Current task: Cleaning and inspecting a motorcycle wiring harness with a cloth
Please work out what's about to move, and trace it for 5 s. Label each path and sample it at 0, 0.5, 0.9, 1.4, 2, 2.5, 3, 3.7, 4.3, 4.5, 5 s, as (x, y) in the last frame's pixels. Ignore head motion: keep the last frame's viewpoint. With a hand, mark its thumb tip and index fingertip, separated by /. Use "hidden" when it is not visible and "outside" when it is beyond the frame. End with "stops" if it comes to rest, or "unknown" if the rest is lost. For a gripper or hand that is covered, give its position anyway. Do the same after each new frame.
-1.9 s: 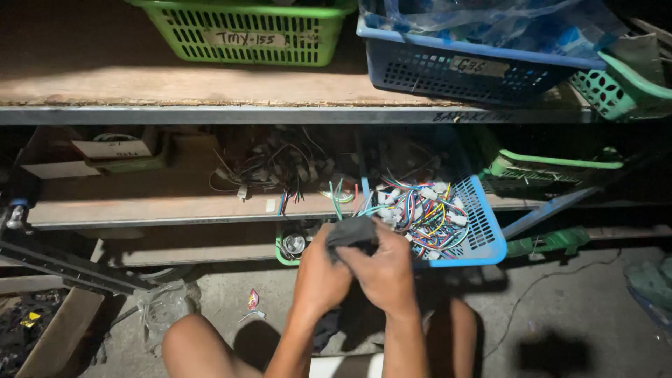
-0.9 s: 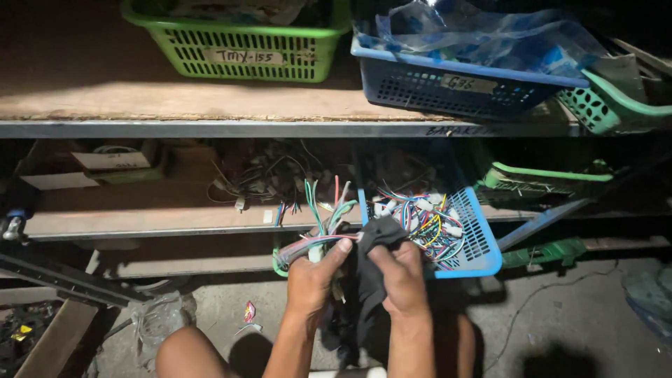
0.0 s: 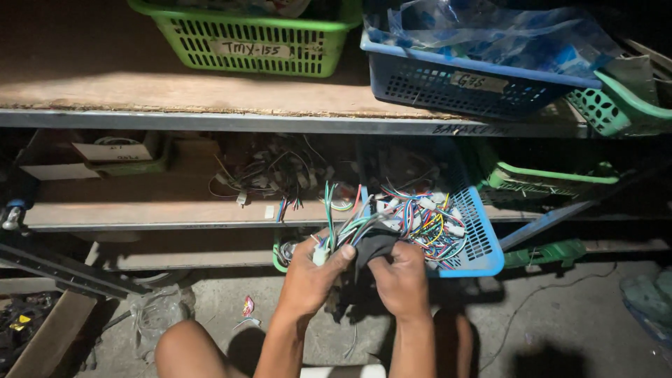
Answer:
bundle of multicolored wires with white connectors: (334, 237) (330, 237) (326, 240) (334, 241) (303, 228) (348, 242) (335, 243) (349, 250) (342, 246) (341, 247) (335, 238)
black cloth: (368, 258) (368, 264) (370, 251) (381, 250) (395, 269) (384, 268) (396, 269) (389, 276) (400, 274) (407, 273) (398, 267)
left hand: (348, 252)/(350, 246) (350, 257)/(346, 241) (351, 246)/(348, 244) (358, 247)/(357, 245) (330, 236)/(322, 226) (370, 259)/(366, 238) (359, 260)/(355, 239) (374, 270)/(361, 245) (367, 263)/(362, 246) (364, 267)/(361, 257) (358, 255)/(350, 246)
right hand: (368, 256)/(359, 256) (374, 252)/(369, 245) (368, 248)/(365, 237) (381, 247)/(380, 236) (429, 243)/(429, 234) (387, 253)/(386, 239) (434, 240)/(432, 234) (394, 255)/(391, 242) (417, 251)/(414, 241) (442, 245)/(441, 240) (426, 238)/(420, 233)

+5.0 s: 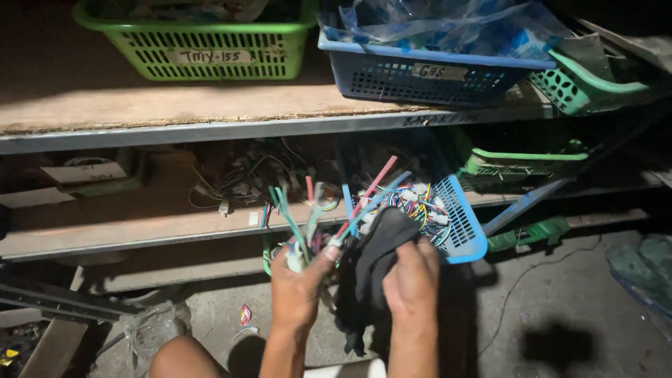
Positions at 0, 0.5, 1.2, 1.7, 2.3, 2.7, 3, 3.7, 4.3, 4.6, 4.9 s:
bundle of multicolored wires with white connectors: (309, 239) (335, 222) (323, 214) (304, 218) (273, 224) (334, 212) (304, 222) (311, 210) (348, 222) (314, 221) (302, 226)
black cloth: (374, 262) (392, 261) (376, 260) (342, 284) (353, 276) (350, 276) (346, 273) (390, 274) (366, 278) (337, 266) (354, 258)
left hand: (332, 254)/(325, 246) (351, 240)/(341, 228) (321, 206)/(331, 213) (325, 230)/(318, 218) (292, 226)/(286, 216) (350, 224)/(344, 233) (318, 223)/(317, 231) (328, 215)/(326, 216) (374, 235)/(358, 229) (330, 241)/(325, 229) (320, 241)/(319, 233)
right hand: (398, 231)/(393, 227) (442, 231)/(439, 224) (396, 226)/(393, 215) (335, 249)/(332, 248) (367, 240)/(358, 228) (358, 239)/(354, 230) (362, 232)/(354, 228) (430, 241)/(405, 233) (375, 238)/(365, 229) (339, 243)/(336, 234) (371, 233)/(364, 219)

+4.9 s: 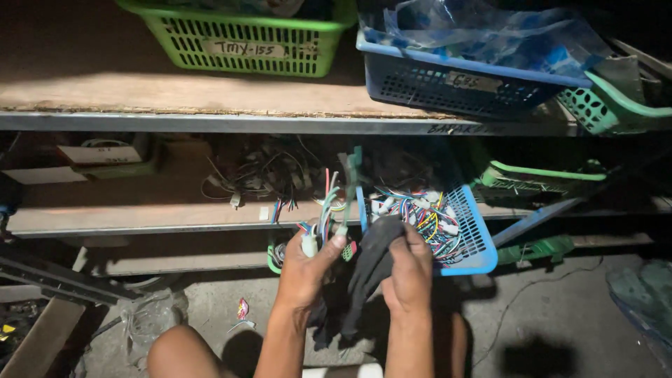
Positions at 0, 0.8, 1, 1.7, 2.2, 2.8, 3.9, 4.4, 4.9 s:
bundle of multicolored wires with white connectors: (323, 225) (354, 239) (356, 243) (328, 232) (346, 237) (360, 240) (350, 221) (315, 219) (265, 214)
black cloth: (372, 260) (378, 276) (385, 275) (394, 271) (374, 277) (397, 271) (400, 279) (356, 295) (378, 308)
left hand: (340, 242)/(339, 233) (369, 264)/(362, 252) (371, 268)/(366, 254) (353, 249)/(340, 238) (373, 255)/(360, 235) (379, 267)/(371, 250) (359, 233)/(365, 207) (325, 232)/(324, 195) (270, 212)/(257, 183)
right hand: (390, 236)/(384, 222) (406, 237)/(402, 236) (419, 239)/(416, 235) (419, 238)/(413, 229) (382, 243)/(376, 236) (422, 239)/(420, 238) (414, 237)/(410, 228) (354, 267)/(351, 257) (373, 258)/(370, 247)

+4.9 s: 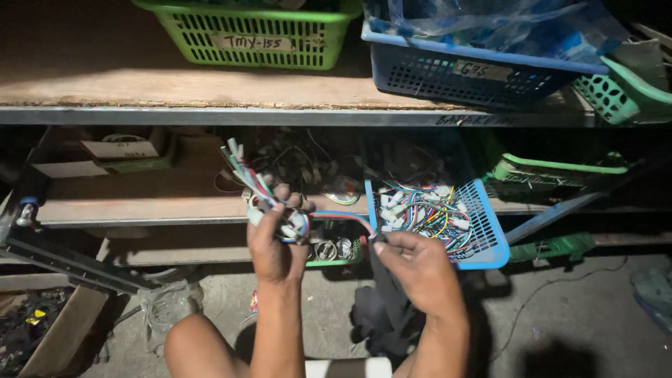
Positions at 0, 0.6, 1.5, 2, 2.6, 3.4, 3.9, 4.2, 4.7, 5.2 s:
bundle of multicolored wires with white connectors: (275, 208) (360, 211) (336, 208) (347, 223) (346, 226) (254, 215) (282, 209) (288, 208) (305, 219) (342, 235)
black cloth: (386, 305) (376, 274) (376, 285) (393, 235) (374, 247) (318, 283) (339, 282) (344, 281) (363, 273) (362, 278)
left hand: (280, 207)/(269, 178) (369, 231)/(374, 222) (349, 222)/(352, 216) (357, 242)/(357, 233) (354, 250)/(355, 243) (271, 224)/(275, 217) (296, 220)/(299, 225) (302, 220)/(306, 220) (335, 229)/(322, 226) (353, 258)/(349, 243)
right hand: (382, 254)/(380, 244) (380, 241)/(378, 229) (369, 248)/(367, 242) (412, 228)/(401, 212) (393, 239)/(386, 219) (353, 289)/(353, 292) (369, 294)/(353, 292) (356, 278)/(342, 249) (382, 225)/(377, 219) (375, 243)/(368, 240)

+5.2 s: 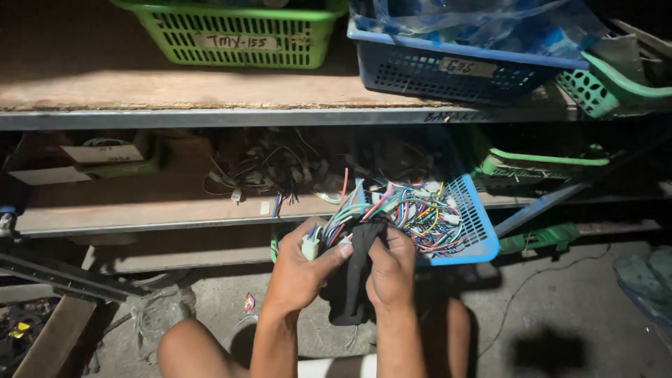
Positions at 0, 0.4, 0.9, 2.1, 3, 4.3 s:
bundle of multicolored wires with white connectors: (334, 229) (335, 243) (366, 198) (323, 217) (346, 219) (341, 234)
black cloth: (355, 271) (371, 270) (422, 267) (374, 248) (371, 250) (393, 261)
left hand: (346, 252)/(341, 237) (344, 269)/(331, 262) (379, 214)/(362, 199) (337, 218)/(338, 204) (357, 226)/(352, 244) (349, 247)/(354, 251)
right hand: (367, 236)/(360, 233) (407, 227)/(403, 215) (477, 222)/(480, 223) (394, 222)/(390, 209) (364, 225)/(369, 217) (437, 226)/(433, 214)

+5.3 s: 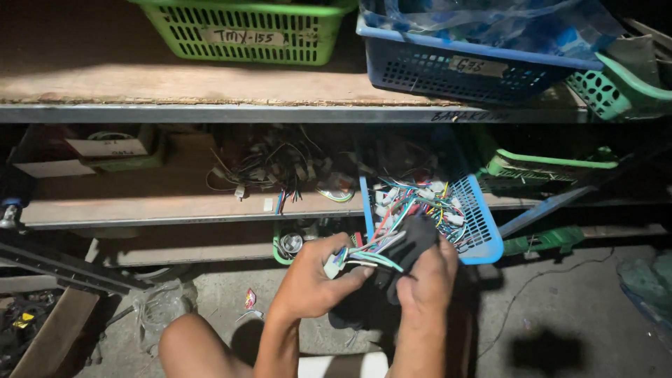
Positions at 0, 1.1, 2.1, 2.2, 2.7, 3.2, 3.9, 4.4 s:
bundle of multicolored wires with white connectors: (355, 254) (383, 197) (330, 204) (326, 202) (326, 210) (330, 208) (341, 216) (351, 220)
black cloth: (397, 262) (412, 259) (360, 255) (355, 257) (358, 279) (365, 274) (365, 263) (376, 263)
left hand: (362, 276)/(358, 267) (389, 215)/(371, 201) (342, 218)/(339, 188) (333, 214)/(333, 191) (327, 225)/(334, 214) (319, 218)/(324, 208) (344, 229)/(350, 232) (356, 243)/(357, 238)
right hand: (425, 231)/(412, 224) (488, 224)/(493, 224) (358, 258)/(358, 249) (353, 258)/(351, 249) (362, 253)/(354, 248) (379, 250)/(371, 238) (366, 248)/(362, 243) (386, 259)/(371, 234)

